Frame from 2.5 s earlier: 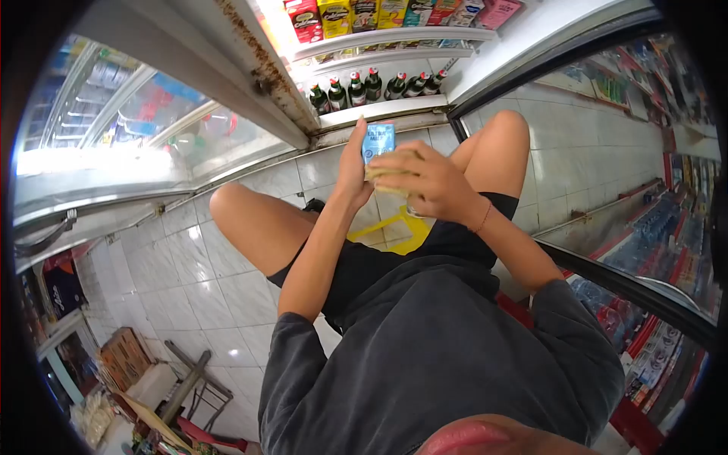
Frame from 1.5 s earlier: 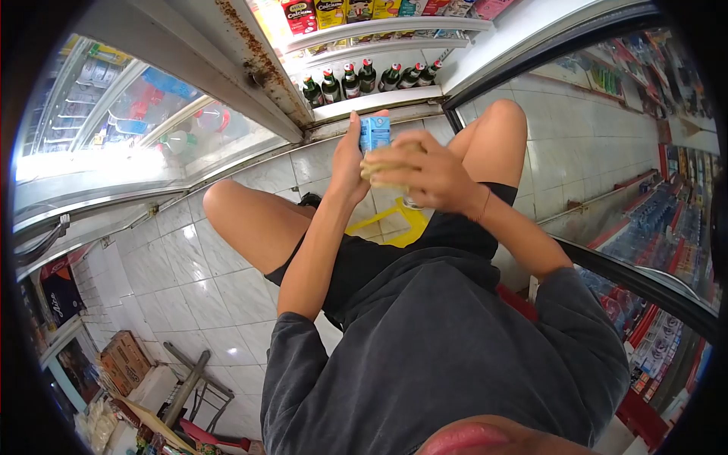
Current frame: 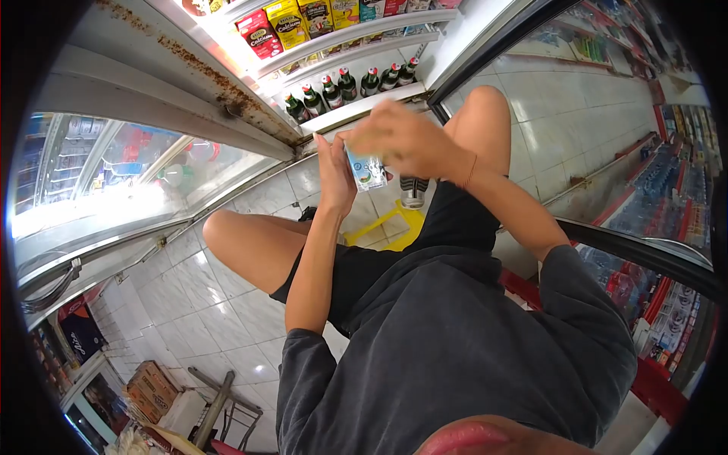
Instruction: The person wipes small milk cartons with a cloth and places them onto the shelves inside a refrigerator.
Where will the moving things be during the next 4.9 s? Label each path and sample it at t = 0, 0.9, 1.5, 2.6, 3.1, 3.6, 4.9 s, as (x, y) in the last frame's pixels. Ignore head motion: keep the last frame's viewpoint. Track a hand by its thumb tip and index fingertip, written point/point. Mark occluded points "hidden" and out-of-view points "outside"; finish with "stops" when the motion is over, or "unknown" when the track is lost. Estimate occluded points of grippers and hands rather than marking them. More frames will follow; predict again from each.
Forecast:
small blue milk carton: (365, 166) (363, 165) (346, 146) (442, 54) (447, 30) hidden hidden
yellowish wiping cloth: (373, 141) (373, 155) (370, 176) (447, 73) (443, 42) hidden (437, 62)
left hand: (313, 135)/(361, 132) (357, 143)/(358, 129) (285, 136)/(337, 120) (448, 64)/(434, 45) (434, 52)/(421, 24) (421, 49)/(414, 23) (408, 63)/(392, 42)
right hand: (384, 152)/(355, 148) (367, 148)/(347, 140) (380, 187)/(359, 184) (433, 66)/(449, 55) (434, 29)/(456, 24) (426, 31)/(447, 26) (428, 53)/(445, 37)

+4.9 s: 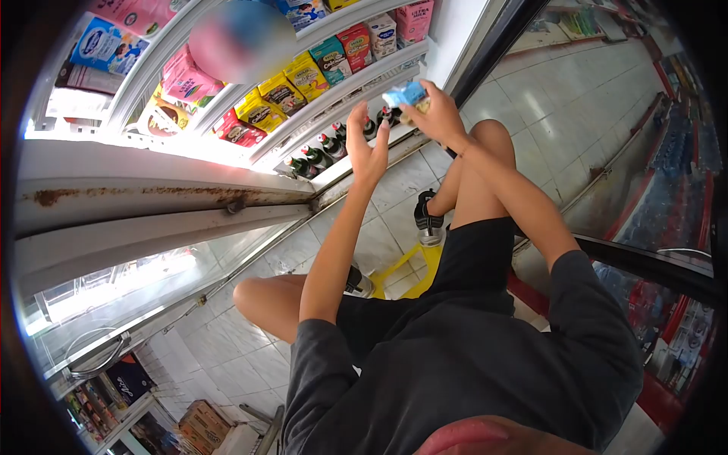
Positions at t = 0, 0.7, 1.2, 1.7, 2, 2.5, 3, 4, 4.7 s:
small blue milk carton: (405, 96) (333, 244) (321, 250) (304, 250) (302, 249) (328, 257) (318, 256) (310, 236) (313, 241)
yellowish wiping cloth: (416, 110) (341, 242) (316, 223) (338, 289) (306, 264) (319, 251) (314, 243) (323, 264) (336, 257)
left hand: (385, 123)/(365, 104) (306, 245)/(333, 214) (276, 247)/(319, 223) (265, 248)/(300, 226) (276, 247)/(306, 226) (288, 239)/(311, 226) (276, 243)/(305, 216) (289, 236)/(298, 218) (287, 235)/(305, 227)
right hand: (404, 105)/(419, 80) (338, 250)/(325, 236) (309, 237)/(298, 207) (357, 282)/(322, 286) (327, 271)/(300, 271) (321, 255)/(307, 239) (321, 253)/(301, 235) (341, 270)/(317, 265) (351, 263)/(328, 263)

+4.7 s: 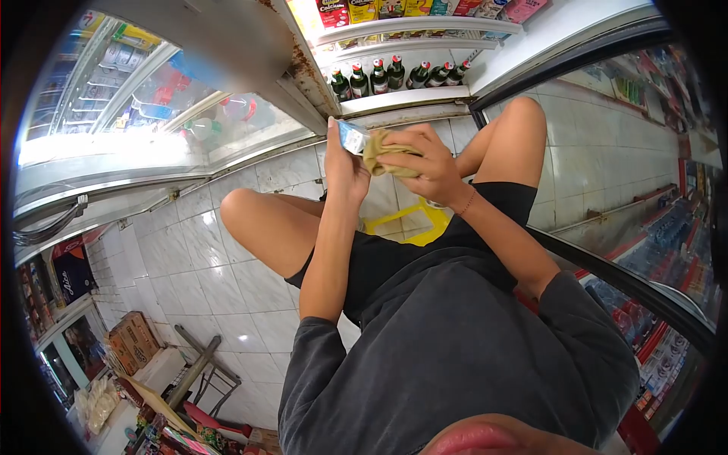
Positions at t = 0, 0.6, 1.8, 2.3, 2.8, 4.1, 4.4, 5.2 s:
small blue milk carton: (354, 140) (368, 136) (393, 148) (394, 153) (381, 143) (365, 150) (350, 140) (365, 151)
yellowish wiping cloth: (390, 155) (417, 152) (432, 128) (428, 141) (421, 143) (383, 133) (388, 186) (377, 134)
left hand: (329, 123)/(350, 123) (334, 121)/(368, 112) (418, 167)/(370, 104) (419, 165)/(347, 102) (410, 155)/(340, 100) (339, 124)/(363, 111) (323, 126)/(349, 110) (331, 123)/(357, 111)
right hand: (399, 170)/(382, 157) (425, 159)/(411, 145) (437, 133)/(417, 121) (435, 151)/(417, 142) (432, 151)/(413, 148) (388, 158)/(373, 134) (398, 211)/(374, 190) (386, 157)/(376, 137)

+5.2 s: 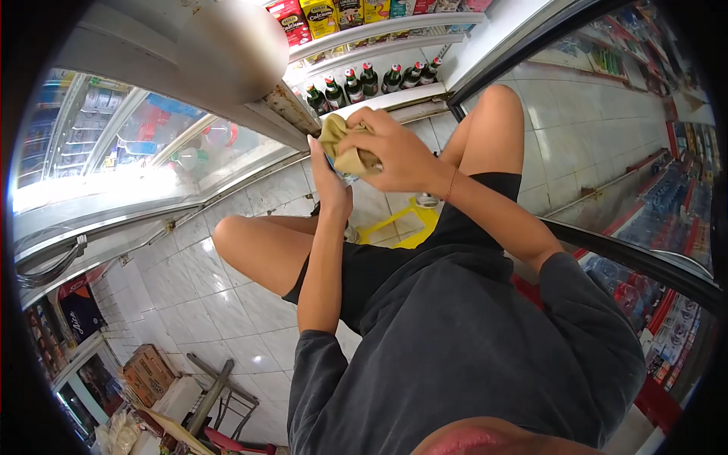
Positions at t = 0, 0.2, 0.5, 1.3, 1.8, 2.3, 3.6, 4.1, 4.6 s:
small blue milk carton: (341, 163) (318, 142) (338, 146) (377, 124) (461, 51) (454, 35) hidden hidden hidden
small blue milk carton: hidden hidden hidden hidden hidden hidden hidden (432, 37) (412, 87)
yellowish wiping cloth: (347, 144) (359, 170) (353, 143) (435, 134) (480, 62) (468, 44) (443, 40) (443, 46) (439, 98)
left hand: (304, 140)/(329, 124) (284, 132)/(312, 115) (314, 134)/(343, 123) (370, 107)/(372, 106) (464, 62)/(448, 35) (455, 48)/(442, 31) (435, 45)/(435, 25) (437, 54)/(432, 38) (431, 105)/(400, 50)
right hand: (359, 166)/(347, 148) (374, 190)/(358, 173) (367, 162)/(355, 150) (415, 138)/(421, 129) (468, 61)/(472, 42) (458, 40)/(467, 28) (433, 39)/(441, 30) (435, 45)/(438, 28) (427, 101)/(418, 75)

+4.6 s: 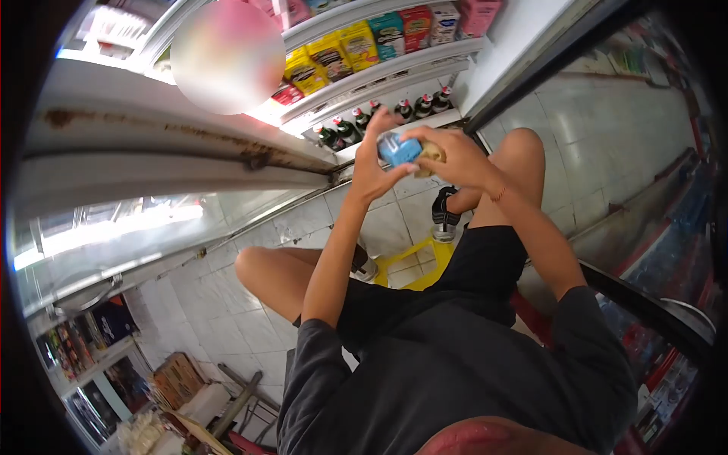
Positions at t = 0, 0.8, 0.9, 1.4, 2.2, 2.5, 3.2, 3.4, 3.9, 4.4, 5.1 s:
small blue milk carton: (399, 149) (284, 253) (285, 252) (286, 246) (288, 239) (280, 239) (298, 216) (292, 222) (298, 222) (297, 226) (316, 237)
yellowish wiping cloth: (429, 158) (285, 218) (284, 249) (305, 267) (287, 251) (273, 246) (305, 248) (320, 270) (325, 267) (331, 274) (298, 240)
left hand: (420, 167)/(386, 107) (296, 275)/(280, 231) (287, 271)/(283, 229) (303, 252)/(311, 213) (258, 239)/(280, 217) (260, 237)/(286, 221) (272, 219)/(297, 208) (258, 223)/(286, 206) (261, 226)/(291, 201) (263, 226)/(287, 205) (279, 221)/(308, 197)
right hand: (416, 163)/(405, 135) (297, 224)/(282, 219) (293, 258)/(275, 247) (312, 260)/(280, 260) (310, 252)/(275, 256) (288, 254)/(259, 243) (331, 260)/(297, 253) (341, 275)/(304, 272) (346, 274)/(317, 276) (344, 285)/(322, 278) (323, 246)/(297, 246)

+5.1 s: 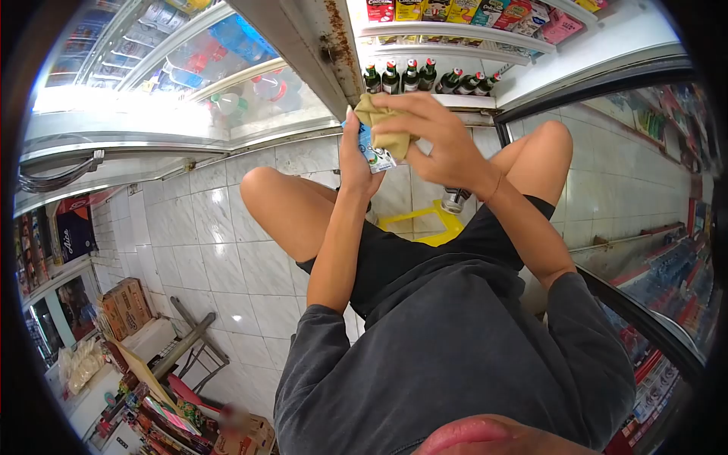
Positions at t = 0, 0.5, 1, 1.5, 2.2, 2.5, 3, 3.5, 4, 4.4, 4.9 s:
small blue milk carton: (375, 144) (361, 133) (389, 126) (373, 129) (355, 132) (374, 126) (392, 131) (409, 141) (409, 155) (404, 163) (399, 151)
yellowish wiping cloth: (384, 125) (387, 134) (405, 95) (364, 121) (398, 143) (398, 147) (403, 155) (420, 163) (442, 144) (433, 153) (439, 131)
left hand: (343, 113)/(380, 102) (335, 109)/(375, 94) (352, 106)/(380, 93) (328, 109)/(352, 95) (320, 127)/(355, 115) (337, 113)/(371, 101) (358, 110)/(399, 112) (381, 115)/(417, 127) (387, 124)/(414, 124) (400, 139)/(412, 123) (377, 121)/(411, 130)
right hand: (407, 142)/(385, 128) (408, 158)/(377, 141) (417, 116)/(396, 99) (381, 147)/(354, 132) (412, 157)/(388, 149) (418, 151)/(392, 147) (420, 163)/(396, 167) (430, 171)/(408, 166) (447, 158)/(431, 136) (443, 158)/(423, 146) (450, 132)/(430, 117)

